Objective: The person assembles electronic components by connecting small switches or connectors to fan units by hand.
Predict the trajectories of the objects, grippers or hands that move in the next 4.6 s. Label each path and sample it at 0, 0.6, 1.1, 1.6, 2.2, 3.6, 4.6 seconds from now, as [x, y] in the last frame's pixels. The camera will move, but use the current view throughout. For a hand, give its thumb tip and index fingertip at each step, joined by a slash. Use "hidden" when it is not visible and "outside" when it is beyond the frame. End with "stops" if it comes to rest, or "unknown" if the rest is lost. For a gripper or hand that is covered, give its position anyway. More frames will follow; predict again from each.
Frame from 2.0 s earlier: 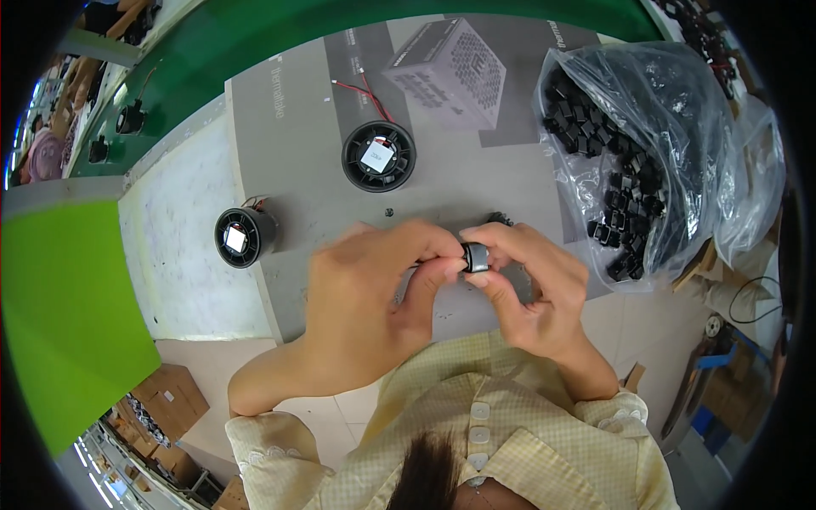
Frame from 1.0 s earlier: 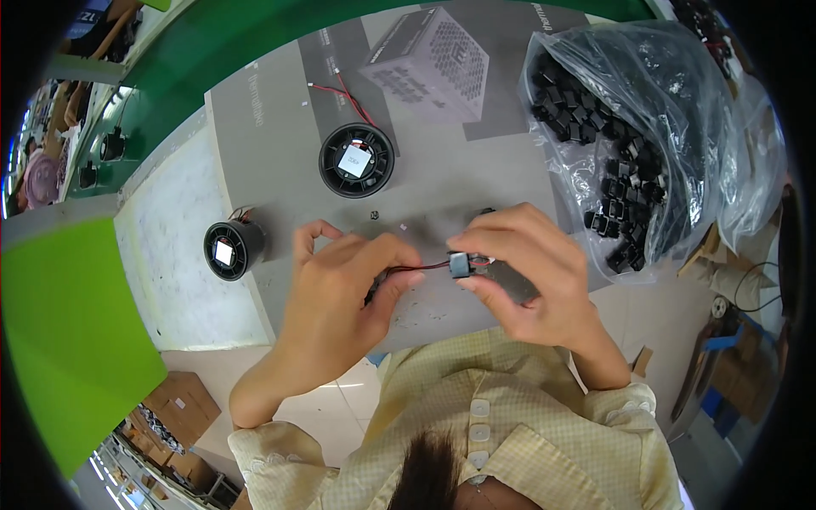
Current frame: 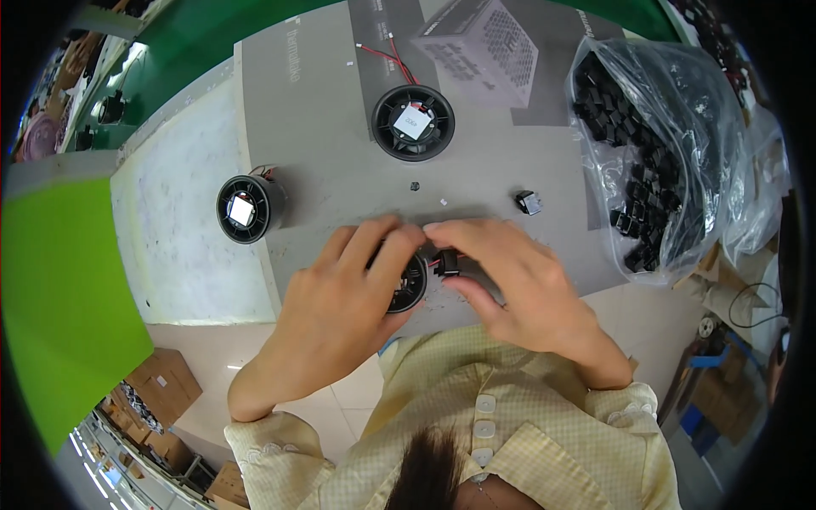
round black fan unit with wires: [396, 280] [416, 303] [427, 305] [430, 310] [443, 324] [177, 39] [177, 39]
small black plastic connector: [446, 264] [471, 271] [493, 273] [492, 284] [498, 308] hidden hidden
round black fan unit with wires: [413, 122] [413, 122] [413, 122] [413, 122] [413, 122] [412, 203] [414, 197]
small black plastic connector: [528, 203] [528, 203] [528, 203] [528, 203] [528, 203] [530, 214] [599, 208]
left hand: [405, 304]/[418, 247] [462, 346]/[430, 247] [474, 350]/[447, 247] [481, 349]/[452, 247] [484, 357]/[474, 261] [417, 217]/[408, 173] [544, 212]/[549, 204]
right hand: [457, 283]/[437, 231] [474, 291]/[464, 256] [491, 299]/[498, 272] [491, 305]/[502, 280] [497, 308]/[505, 302] [512, 233]/[525, 198] [593, 217]/[580, 180]

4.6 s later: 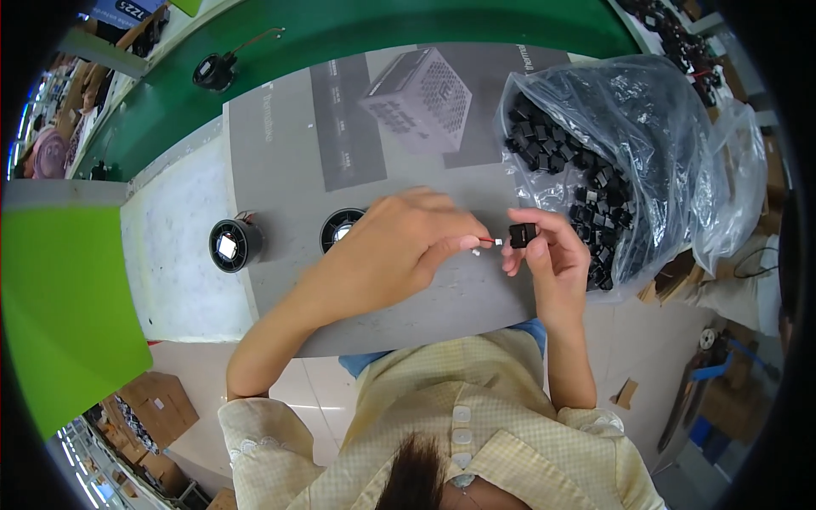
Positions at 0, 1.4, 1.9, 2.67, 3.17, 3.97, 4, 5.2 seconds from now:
round black fan unit with wires: [342, 232] [342, 232] [342, 232] [342, 232] [370, 247] [473, 288] [482, 292] [544, 313]
small black plastic connector: [522, 235] [481, 252] [483, 247] [453, 250] [422, 254] hidden hidden [559, 286]
left hand: [466, 243]/[475, 236] [456, 258]/[464, 226] [457, 253]/[462, 217] [381, 260]/[385, 253] [362, 274]/[389, 212] [453, 342]/[444, 224] [454, 345]/[447, 226] [496, 333]/[490, 218]
right hand: [519, 244]/[509, 210] [477, 267]/[475, 224] [476, 264]/[476, 221] [457, 266]/[455, 239] [431, 269]/[428, 240] [477, 296]/[498, 274] [479, 299]/[502, 277] [521, 301]/[549, 278]

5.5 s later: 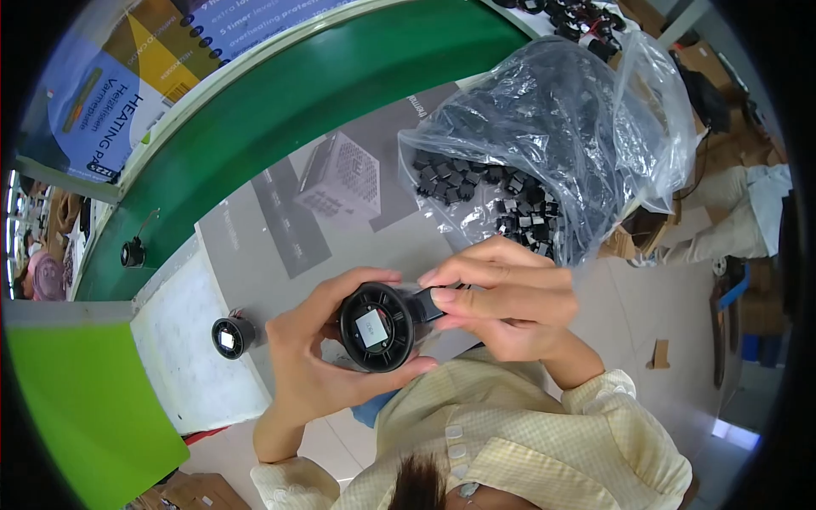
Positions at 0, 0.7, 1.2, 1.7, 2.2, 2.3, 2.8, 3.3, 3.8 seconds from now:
round black fan unit with wires: [380, 326] [376, 329] [336, 289] [162, 195] [161, 202] stops
small black plastic connector: [427, 305] [431, 309] [383, 265] [166, 187] stops
round black fan unit with wires: [232, 337] [232, 337] [232, 337] [232, 337] [232, 337] [232, 337] [237, 334] [317, 315] hidden
small black plastic connector: hidden hidden hidden hidden hidden hidden hidden [450, 261] [417, 247]
left hand: [430, 359]/[390, 274] [430, 356]/[389, 274] [385, 306]/[345, 241] [219, 178]/[190, 162] [196, 187]/[178, 182] [207, 238]/[203, 231] [258, 353]/[239, 309] [314, 318]/[318, 297] [363, 277]/[358, 275]
right hand: [435, 316]/[437, 298] [436, 318]/[428, 301] [469, 257]/[471, 229] [511, 221]/[506, 200] [511, 229]/[509, 208] [516, 231]/[512, 212] [506, 215]/[489, 197] [460, 270]/[446, 250] [417, 265]/[412, 231]

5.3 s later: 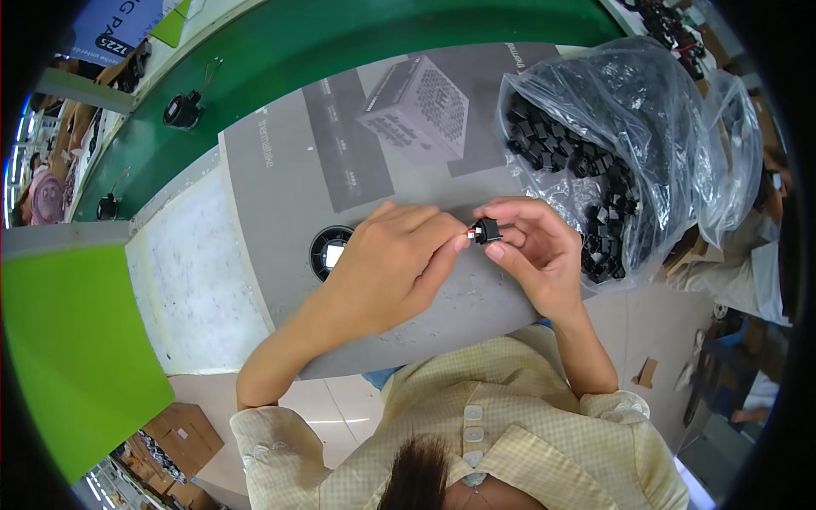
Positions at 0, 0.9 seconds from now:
small black plastic connector: [486, 231] [472, 241]
right hand: [488, 252]/[488, 208] [473, 258]/[471, 222]

